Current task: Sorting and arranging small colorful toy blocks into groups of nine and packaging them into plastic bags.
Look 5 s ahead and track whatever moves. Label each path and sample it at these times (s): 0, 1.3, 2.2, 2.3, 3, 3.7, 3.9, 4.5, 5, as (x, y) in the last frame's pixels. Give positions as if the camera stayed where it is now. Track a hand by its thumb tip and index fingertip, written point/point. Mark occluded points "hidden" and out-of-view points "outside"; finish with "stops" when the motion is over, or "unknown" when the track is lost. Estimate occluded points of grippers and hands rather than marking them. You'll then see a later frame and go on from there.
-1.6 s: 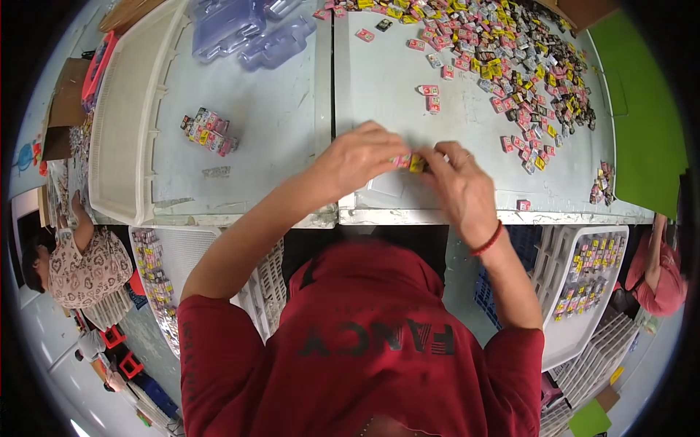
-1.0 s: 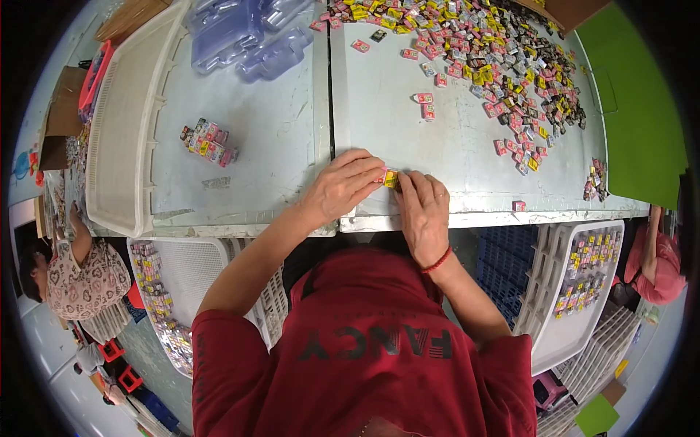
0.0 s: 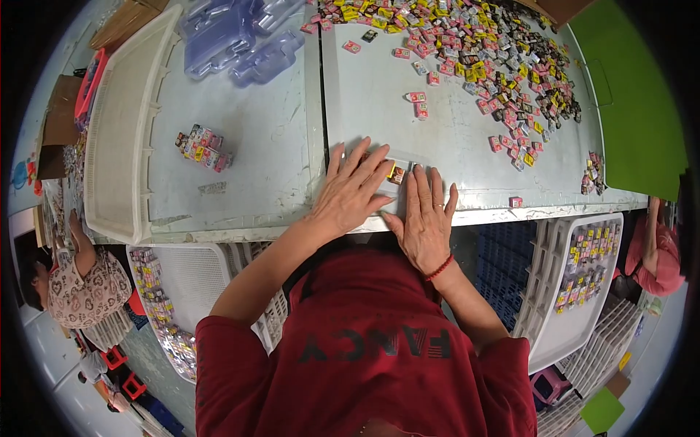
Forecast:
pink toy block: (421, 110) hidden (423, 167) (421, 166) (410, 163) (420, 163) stops
yellow toy block: (528, 160) (528, 160) (528, 160) (528, 160) (528, 160) (526, 158) (524, 162) (523, 159) (457, 164)
left hand: (383, 195)/(388, 160) (387, 105)/(405, 94) (384, 174)/(396, 151) (385, 174)/(397, 153) (381, 179)/(395, 152) (484, 121)/(496, 114) (482, 124)/(493, 118) (462, 140)/(469, 131) (402, 145)/(403, 128)
right hand: (386, 213)/(413, 173) (441, 125)/(440, 109) (421, 173)/(425, 160) (419, 171)/(423, 160) (406, 183)/(414, 164) (524, 164)/(530, 153) (522, 169)/(527, 158) (521, 166)/(526, 156) (462, 169)/(456, 155)

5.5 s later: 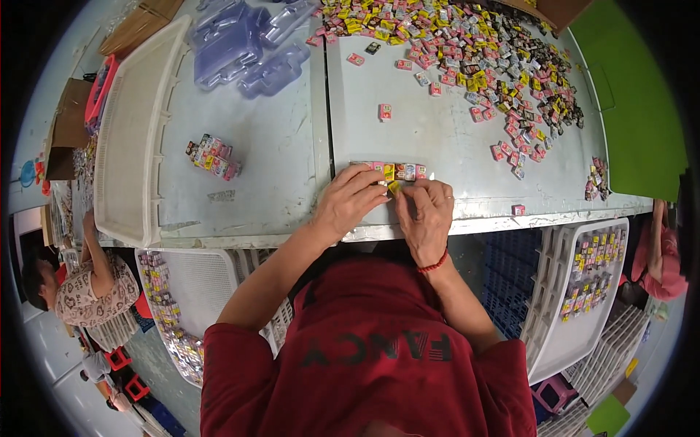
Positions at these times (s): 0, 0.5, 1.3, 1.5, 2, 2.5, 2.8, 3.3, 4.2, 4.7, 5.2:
black toy block: (383, 187) (382, 188) (382, 189) (382, 189) (382, 189) (382, 189) hidden hidden hidden hidden (374, 203)
black toy block: (373, 48) (373, 48) (372, 52) (374, 50) (417, 189) (411, 189) (433, 177) (451, 164) stops
pink toy block: (497, 153) (497, 153) (497, 153) (497, 153) (497, 153) (497, 153) (497, 153) (501, 148) (402, 188) (400, 191) (399, 194)
left hand: (382, 198)/(382, 188) (379, 200)/(382, 188) (384, 192)/(383, 168) (379, 183)/(380, 158) (377, 187)/(376, 156) (394, 214)/(393, 160) (394, 217)/(406, 183) unknown
right hand: (402, 195)/(405, 189) (396, 197)/(397, 186) (385, 66)/(386, 57) (380, 56)/(381, 46) (423, 197)/(424, 179) (415, 201)/(420, 181) (436, 189)/(439, 171) (498, 160)/(502, 151) (403, 194)/(407, 185) (406, 208)/(417, 179) (424, 169)/(429, 152)

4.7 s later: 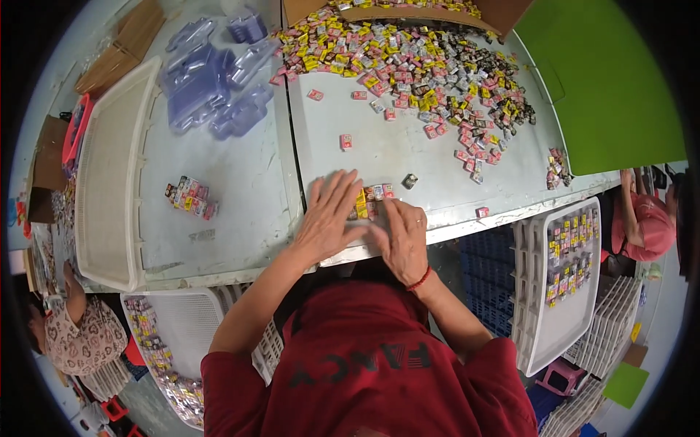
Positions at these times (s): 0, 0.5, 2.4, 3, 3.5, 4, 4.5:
left hand: (363, 221)/(358, 182) (356, 188)/(351, 181) (384, 238)/(371, 220) (384, 239)/(372, 221) (383, 238)/(371, 220) (372, 193)/(374, 178) (371, 189)/(369, 184)
right hand: (379, 225)/(387, 196) (392, 186)/(395, 170) (386, 192)/(389, 182) (380, 190)/(383, 183) (376, 191)/(384, 185) (388, 193)/(389, 181) (387, 193)/(385, 179)

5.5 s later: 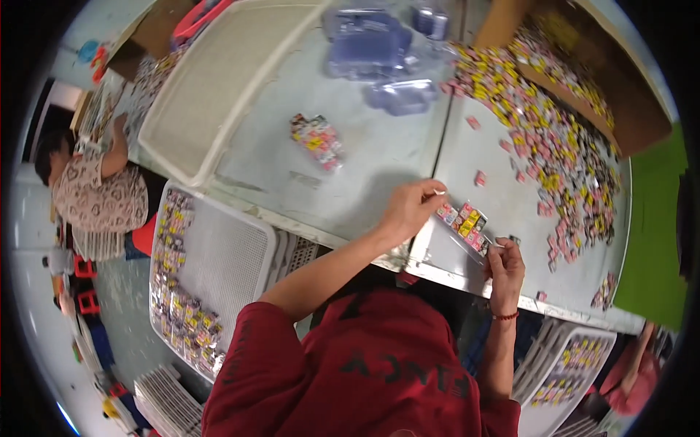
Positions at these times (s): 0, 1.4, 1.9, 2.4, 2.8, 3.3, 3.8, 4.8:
clear blister tray with colorful blocks: (465, 225) (342, 126) (362, 115) (347, 121) (350, 123) (346, 126) (363, 121) (360, 134)
stack of filled blister trays: (316, 141) (325, 138) (342, 131) (324, 138) (327, 138) (326, 139) (326, 139) (320, 167)
left hand: (438, 198)/(436, 189) (280, 142)/(312, 145) (283, 144)/(323, 141) (303, 132)/(328, 135) (309, 129)/(327, 138) (311, 126)/(325, 138) (329, 124)/(325, 136) (321, 141)/(338, 149)
right hand: (489, 247)/(493, 239) (333, 106)/(343, 120) (350, 99)/(347, 109) (348, 101)/(347, 110) (354, 100)/(350, 109) (353, 105)/(354, 108) (365, 104)/(366, 109) (337, 117)/(347, 117)

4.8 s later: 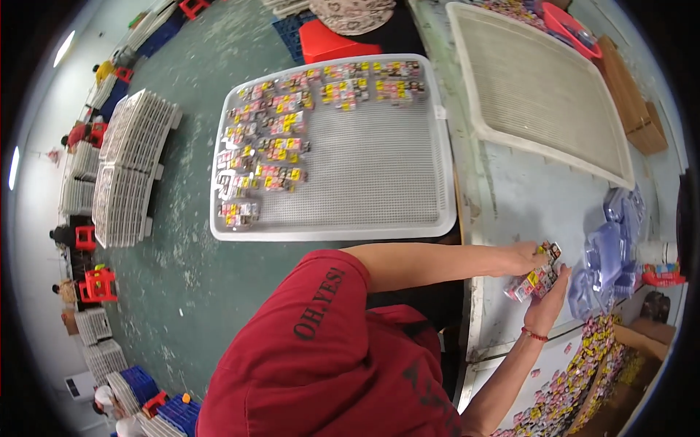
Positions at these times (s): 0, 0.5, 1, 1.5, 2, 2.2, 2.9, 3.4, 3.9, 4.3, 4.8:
clear blister tray with colorful blocks: (551, 280) (550, 289) (550, 289) (550, 289) (550, 289) (550, 289) (550, 289) (550, 289) (547, 303) (548, 300) (537, 292)
stack of filled blister trays: (535, 274) (390, 223) (277, 215) (282, 214) (277, 214) (281, 210) stops
left hand: (548, 259)/(538, 268) (417, 218)/(416, 212) (296, 216)/(302, 201) (295, 216)/(289, 201) (333, 211)/(335, 201) (328, 211)/(326, 205) (306, 180)/(287, 158) (352, 162)/(350, 139) (547, 303)/(566, 291) (555, 293)/(574, 278) (516, 299)/(540, 269)
right hand: (568, 268)/(560, 261) (493, 230)/(497, 219) (449, 236)/(460, 220) (453, 247)/(460, 231) (454, 258)/(459, 242) (458, 264)/(461, 248) (451, 266)/(457, 250) (433, 291)/(444, 276) (455, 340)/(457, 327) (476, 348)/(480, 335) (560, 328)/(566, 328)

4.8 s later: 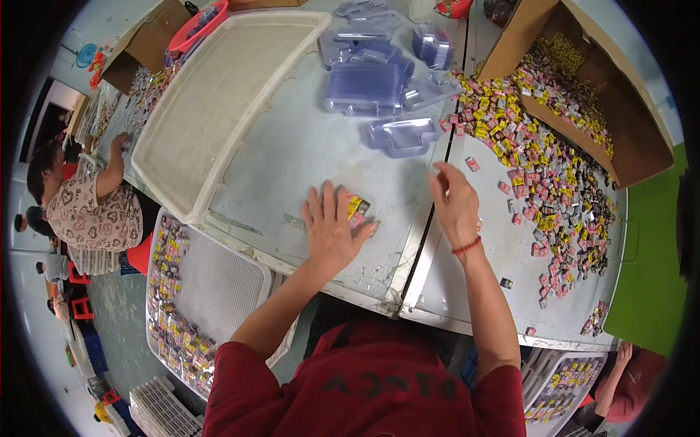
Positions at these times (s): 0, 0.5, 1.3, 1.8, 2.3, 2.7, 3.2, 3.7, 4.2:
empty clear blister tray: hidden hidden hidden hidden hidden hidden hidden (452, 272) (468, 295)
left hand: (370, 224)/(343, 188) (415, 156)/(412, 149) (405, 129)/(401, 128) (469, 195)/(463, 186) (442, 106)/(436, 102) (406, 112)/(405, 112) (355, 85)/(360, 71) (448, 287)/(462, 280) (492, 281)/(506, 270)
right hand: (432, 177)/(440, 164) (428, 149)/(438, 142) (424, 254)/(428, 242) (493, 244)/(486, 229) (468, 236)/(466, 225) (461, 236)/(460, 224) (444, 256)/(443, 249) (516, 300)/(539, 292) (548, 286)/(550, 271)

